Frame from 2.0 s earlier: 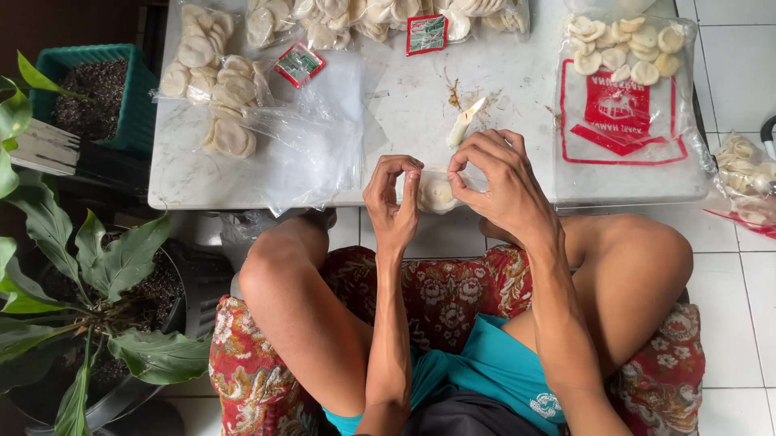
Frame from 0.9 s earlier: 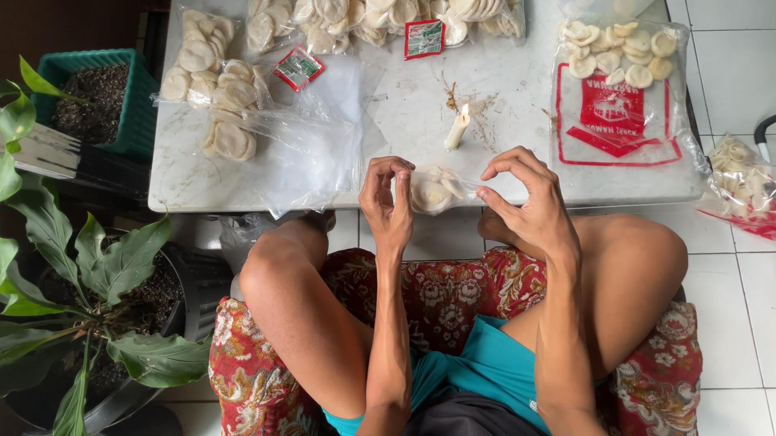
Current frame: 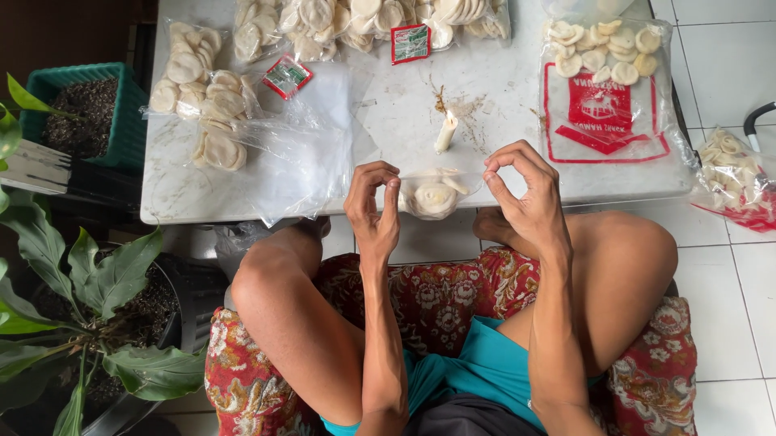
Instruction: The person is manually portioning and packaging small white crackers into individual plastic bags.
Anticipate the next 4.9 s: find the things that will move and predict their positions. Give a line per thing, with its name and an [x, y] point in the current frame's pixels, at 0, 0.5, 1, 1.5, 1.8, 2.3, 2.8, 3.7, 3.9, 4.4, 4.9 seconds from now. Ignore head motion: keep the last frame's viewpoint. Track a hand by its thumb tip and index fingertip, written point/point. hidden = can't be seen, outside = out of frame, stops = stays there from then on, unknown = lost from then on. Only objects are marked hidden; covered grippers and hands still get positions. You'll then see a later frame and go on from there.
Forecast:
small clear plastic bag of white crackers: [434, 196] [433, 188] [438, 188] [443, 191] [444, 193] [441, 195] [439, 197] [460, 225] [440, 220] [404, 186] [422, 187]
left hand: [392, 175]/[398, 180] [388, 171]/[396, 177] [388, 169]/[378, 162] [423, 173]/[422, 174] [423, 170]/[426, 175] [420, 169]/[421, 174] [411, 176]/[408, 180] [472, 277]/[430, 159] [460, 268]/[436, 184] [446, 196]/[386, 169] [419, 198]/[381, 164]
right hand: [488, 171]/[488, 176] [487, 160]/[484, 169] [490, 151]/[485, 159] [493, 150]/[483, 157] [468, 168]/[465, 162] [479, 163]/[482, 162] [486, 162]/[485, 167] [483, 167]/[472, 174] [442, 156]/[436, 168] [429, 202]/[437, 180] [450, 165]/[447, 168]

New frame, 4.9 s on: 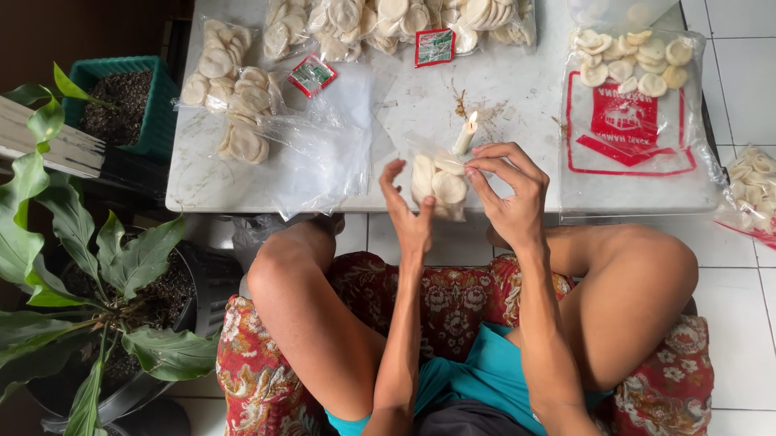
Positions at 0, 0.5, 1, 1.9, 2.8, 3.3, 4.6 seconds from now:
left hand: [435, 196]/[399, 161] [430, 169]/[431, 168] [425, 166]/[428, 172] [430, 159]/[436, 164] [420, 152]/[426, 156] [402, 154]/[411, 161] [407, 158]/[418, 162]
right hand: [468, 164]/[465, 166] [484, 172]/[482, 170] [497, 171]/[499, 175] [449, 167]/[450, 168] [475, 158]/[480, 155] [484, 157]/[488, 162] [494, 155]/[489, 157]

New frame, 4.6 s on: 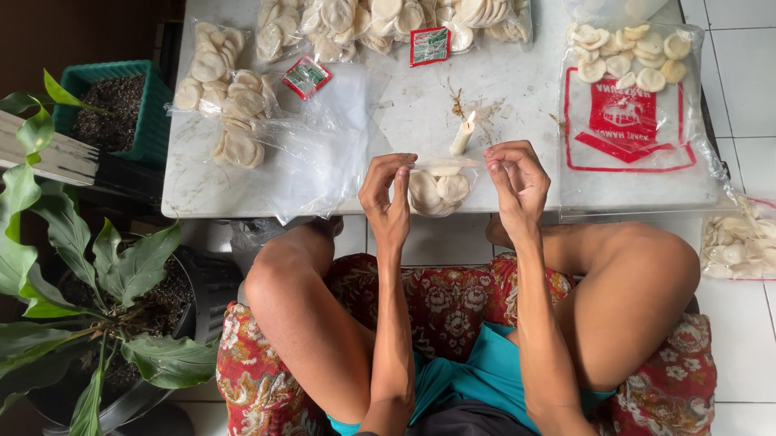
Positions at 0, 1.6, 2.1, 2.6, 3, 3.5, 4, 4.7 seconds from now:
small clear plastic bag of white crackers: [439, 188] [446, 196] [452, 196] [453, 195] [447, 187] stops
right hand: [492, 158]/[487, 160] [501, 169]/[495, 172] [507, 169]/[501, 171] [509, 169]/[503, 171] [496, 157]/[490, 160] [500, 158]/[495, 163] [503, 159]/[495, 166] [490, 166]/[484, 163]

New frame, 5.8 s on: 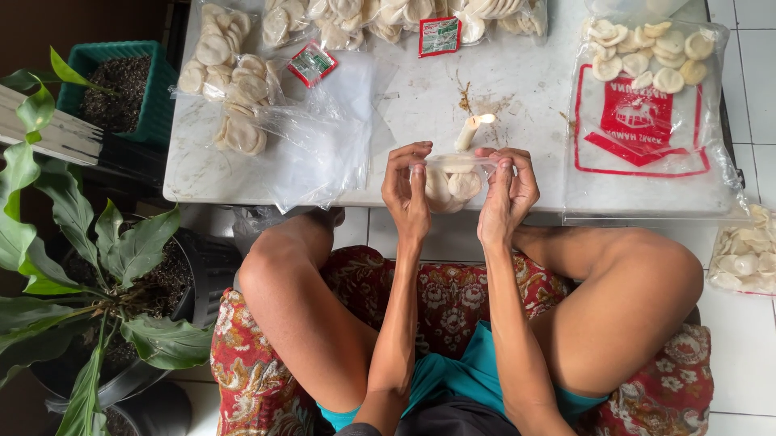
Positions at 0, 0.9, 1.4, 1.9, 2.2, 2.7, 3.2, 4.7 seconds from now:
small clear plastic bag of white crackers: [451, 184] [447, 186] [447, 185] [437, 186] [434, 185] [433, 184] [441, 183] [440, 180]
left hand: [418, 162]/[428, 161] [437, 178]/[426, 148] [422, 163]/[427, 167] [421, 164]/[425, 162] [418, 161]/[419, 165] [416, 160]/[419, 166] [417, 159]/[420, 165] [378, 157]/[388, 161]
right hand: [508, 159]/[492, 161] [500, 162]/[487, 165] [484, 172]/[488, 155] [429, 169]/[431, 168] [428, 165]/[430, 167] [450, 165]/[455, 165] [486, 158]/[488, 157] [499, 146]/[497, 154]

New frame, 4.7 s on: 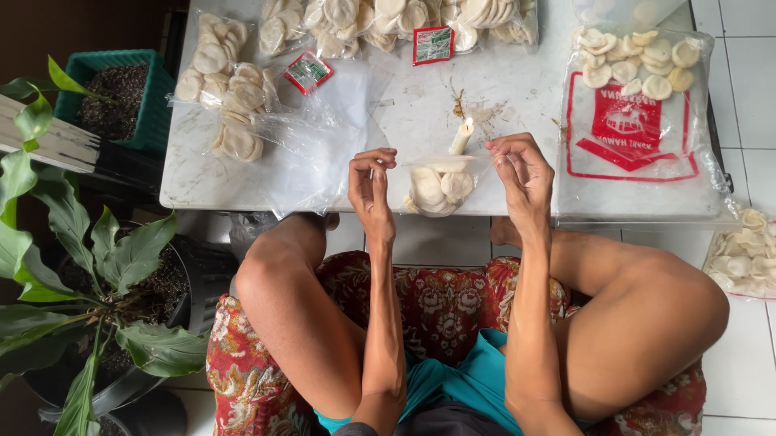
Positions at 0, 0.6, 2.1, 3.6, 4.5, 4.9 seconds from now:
small clear plastic bag of white crackers: [439, 187] [442, 181] [462, 249] [466, 185] [462, 182] [497, 182]
left hand: [378, 165]/[387, 168] [425, 159]/[424, 153] [419, 198]/[448, 195] [440, 147]/[444, 155] [423, 135]/[429, 140] [464, 132]/[469, 139]
right hand: [497, 153]/[495, 160] [473, 167]/[473, 140] [502, 208]/[480, 194] [504, 145]/[497, 145] [495, 129]/[496, 129] [540, 133]/[540, 131]

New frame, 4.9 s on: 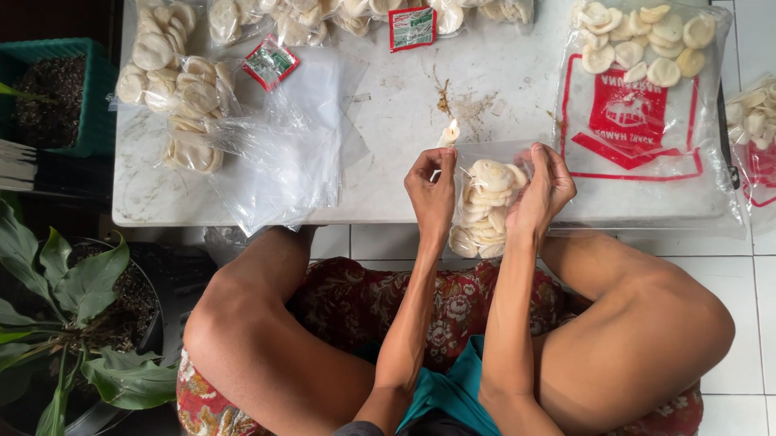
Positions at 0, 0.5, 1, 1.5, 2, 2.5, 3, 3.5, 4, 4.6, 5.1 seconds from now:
small clear plastic bag of white crackers: [487, 205] [498, 205] [492, 204] [500, 201] [498, 198] [480, 196] [459, 196] [434, 201] [414, 207] [408, 217] [425, 212]
left hand: [451, 150]/[456, 156] [472, 156]/[469, 159] [460, 157]/[460, 158] [469, 151]/[469, 154] [464, 150]/[466, 151] [443, 148]/[445, 149] [417, 152]/[419, 153] [390, 155]/[392, 156] [370, 163]/[370, 165] [369, 178]/[372, 181] [388, 166]/[390, 170]
right hand: [538, 147]/[539, 145] [550, 146]/[552, 144] [535, 149]/[544, 140] [547, 147]/[559, 151] [546, 145]/[557, 149] [524, 140]/[535, 144] [495, 139]/[507, 143] [467, 142]/[478, 146] [444, 147]/[456, 156] [453, 177]/[469, 192] [472, 161]/[486, 178]

